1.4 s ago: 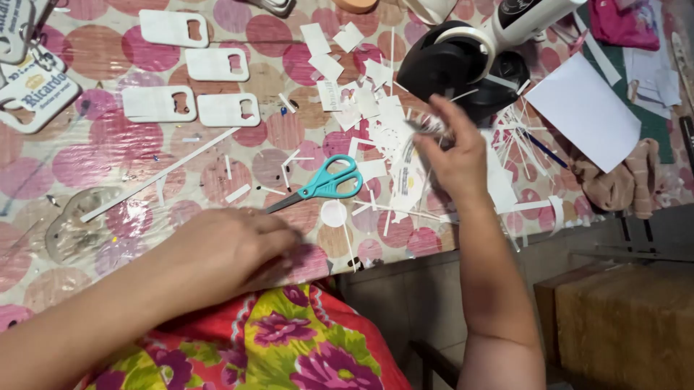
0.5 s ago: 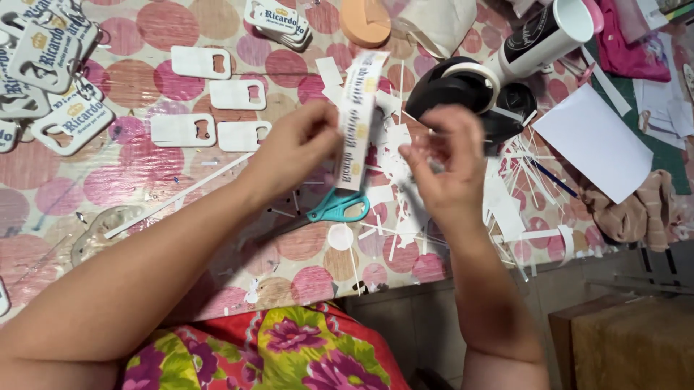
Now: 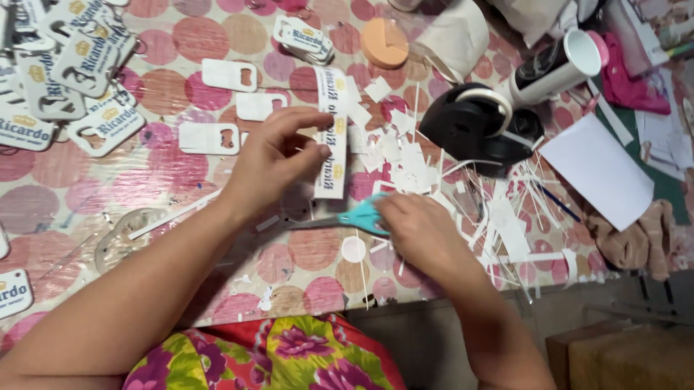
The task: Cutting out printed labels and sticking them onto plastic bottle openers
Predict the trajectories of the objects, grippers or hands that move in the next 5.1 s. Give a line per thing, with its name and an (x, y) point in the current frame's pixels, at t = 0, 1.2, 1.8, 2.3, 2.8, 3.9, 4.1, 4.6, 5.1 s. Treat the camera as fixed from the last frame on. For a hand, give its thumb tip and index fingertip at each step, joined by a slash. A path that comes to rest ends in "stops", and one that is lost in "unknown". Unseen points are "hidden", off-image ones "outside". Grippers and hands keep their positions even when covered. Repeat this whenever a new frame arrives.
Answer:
turquoise-handled scissors: (352, 218) (392, 231) (409, 216) (406, 242) (383, 260) (480, 203) (407, 242) (379, 265) (379, 269)
printed paper label strip: (331, 134) (347, 137) (359, 198) (354, 210) (356, 210) (363, 192) (362, 142) (369, 130) (369, 131)
left hand: (324, 150)/(329, 118) (339, 186)/(344, 136) (351, 218)/(392, 198) (356, 202)/(345, 214) (357, 203)/(347, 209) (352, 213)/(375, 178) (356, 196)/(375, 136) (361, 188)/(382, 118) (362, 190)/(383, 122)
right hand: (378, 220)/(375, 208) (383, 244)/(369, 235) (370, 243)/(395, 201) (406, 281)/(387, 277) (375, 296)/(372, 298) (461, 215)/(438, 201) (400, 273)/(383, 264) (377, 298)/(359, 295) (378, 303)/(361, 298)

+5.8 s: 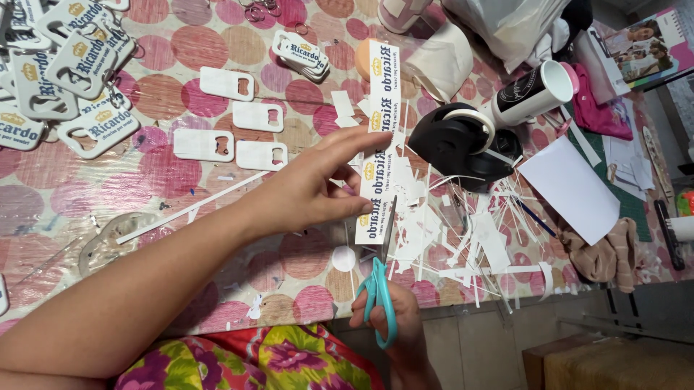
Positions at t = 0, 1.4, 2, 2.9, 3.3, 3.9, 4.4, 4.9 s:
turquoise-handled scissors: (380, 274) (389, 277) (390, 277) (384, 268) (390, 271) (415, 275) (434, 239) (370, 272)
printed paper label strip: (381, 146) (399, 191) (411, 199) (391, 230) (398, 239) (424, 253) (400, 227) (326, 222)
left hand: (365, 203)/(391, 137) (378, 242)/(409, 179) (382, 255)/(415, 193) (386, 219)/(407, 173) (392, 231)/(411, 184) (422, 244)/(446, 207) (407, 213)/(428, 193) (325, 216)/(368, 190)
right hand: (376, 309)/(357, 307) (369, 298)/(360, 301) (365, 292)/(362, 297) (356, 288)/(361, 294) (362, 281)/(362, 287) (392, 260)/(388, 244) (414, 257)/(405, 262) (373, 309)/(380, 315)

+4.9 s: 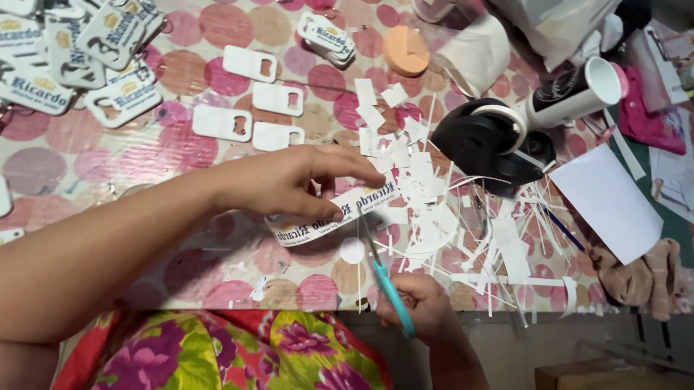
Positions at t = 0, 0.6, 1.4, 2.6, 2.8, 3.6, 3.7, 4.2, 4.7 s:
turquoise-handled scissors: (380, 271) (369, 268) (368, 274) (369, 274) (370, 272) (378, 219) (381, 219) (400, 211) (337, 272)
printed paper label strip: (336, 214) (328, 225) (326, 223) (325, 232) (298, 242) (285, 254) (278, 252) (319, 223) (267, 218)
small Ricardo paper label: hidden hidden hidden (381, 210) hidden hidden hidden hidden (333, 245)
left hand: (336, 208)/(383, 185) (328, 222)/(380, 198) (327, 222)/(385, 191) (335, 230)/(389, 196) (334, 231)/(391, 186) (318, 240)/(353, 128) (317, 228)/(351, 129) (306, 236)/(321, 173) (268, 218)/(265, 229)
right hand: (379, 309)/(386, 316) (364, 300)/(369, 309) (362, 307)/(367, 316) (363, 306)/(372, 318) (363, 306)/(368, 317) (352, 256)/(360, 247) (359, 248)/(353, 239) (338, 224)/(368, 205) (338, 310)/(331, 306)

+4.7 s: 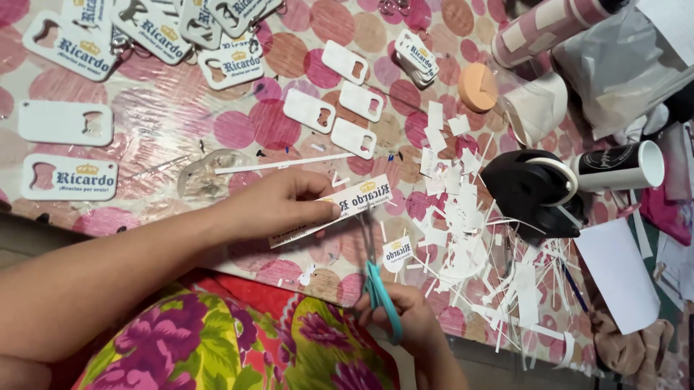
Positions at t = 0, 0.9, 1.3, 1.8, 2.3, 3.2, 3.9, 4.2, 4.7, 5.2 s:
turquoise-handled scissors: (374, 276) (368, 272) (366, 272) (373, 271) (371, 271) (409, 252) (371, 272) stops
printed paper label strip: (336, 210) (343, 227) (340, 227) (325, 236) (326, 237) (365, 217) (369, 223) (365, 225) (356, 229) (354, 229)
left hand: (337, 211)/(331, 220) (348, 230)/(340, 237) (347, 231)/(341, 237) (353, 229)/(344, 239) (355, 230)/(344, 240) (353, 217)/(336, 227) (365, 222)/(351, 233) stops
right hand: (372, 313)/(358, 307) (366, 305)/(355, 311) (358, 304)/(355, 315) (372, 307)/(356, 308) (367, 305)/(357, 309) (393, 283)/(373, 283) (360, 304)/(351, 304) (359, 303)/(352, 305) stops

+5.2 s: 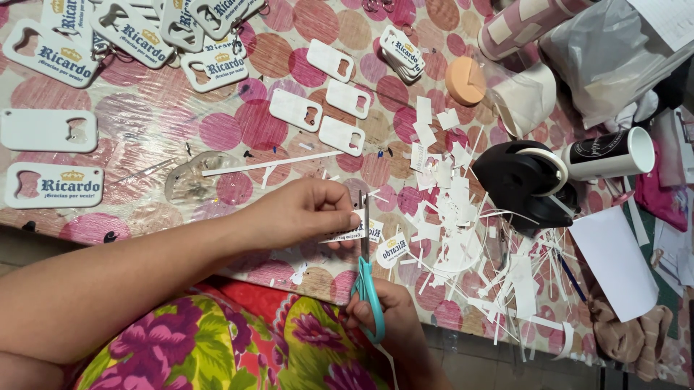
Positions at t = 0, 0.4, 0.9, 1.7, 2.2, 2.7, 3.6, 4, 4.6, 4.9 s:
turquoise-handled scissors: (365, 272) (418, 251) (436, 250) stops
printed paper label strip: (346, 229) (337, 228) hidden hidden (341, 207) (376, 201) (336, 205) stops
white plastic bottle opener: (54, 185) (54, 185) (54, 185) (205, 188) (286, 189) (328, 195) (339, 206) (343, 205) stops
left hand: (359, 221)/(345, 231) (344, 225)/(331, 237) (322, 302)/(335, 304) (42, 219)/(74, 204) (278, 193)/(276, 158) (308, 215)/(318, 178) (324, 213)/(331, 186) (330, 208)/(332, 186) (323, 212)/(335, 180) (323, 214)/(332, 182)
right hand: (354, 304)/(350, 309) (403, 271)/(399, 267) (356, 274)/(338, 258) (328, 255)/(323, 247) (361, 218)/(370, 209) (391, 212)/(398, 200) (349, 213)/(362, 199) (348, 229)/(380, 204) (353, 220)/(384, 208) (352, 220)/(386, 208)

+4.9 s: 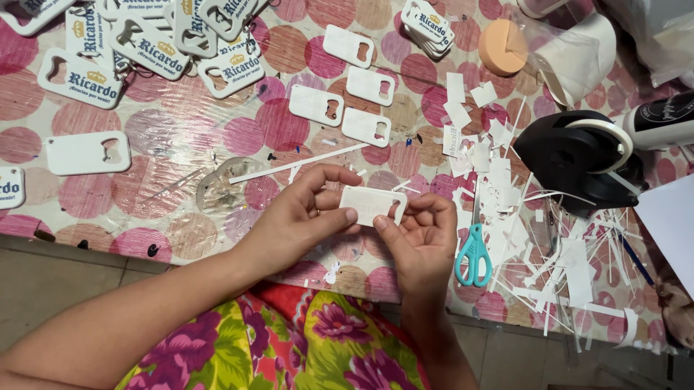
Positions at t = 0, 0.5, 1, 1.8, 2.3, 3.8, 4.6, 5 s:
turquoise-handled scissors: (474, 241) (474, 241) (474, 241) (474, 241) (474, 241) (469, 242) (393, 260) (394, 259)
white plastic bottle opener: (373, 206) (373, 207) (374, 208) (376, 210) (374, 207) (373, 188) stops
left hand: (349, 216)/(357, 180) (349, 210)/(358, 180) (351, 212)/(358, 187) (354, 216)/(359, 188) (354, 211)/(358, 187) (365, 201)/(354, 209) (375, 213)/(363, 219) (377, 215)/(368, 221)
right hand: (381, 218)/(416, 202) (381, 219)/(418, 207) (379, 224)/(417, 212) (383, 226)/(419, 216) (384, 228)/(396, 213) (471, 273)/(454, 274) (389, 300)/(376, 299) (387, 299)/(377, 299)

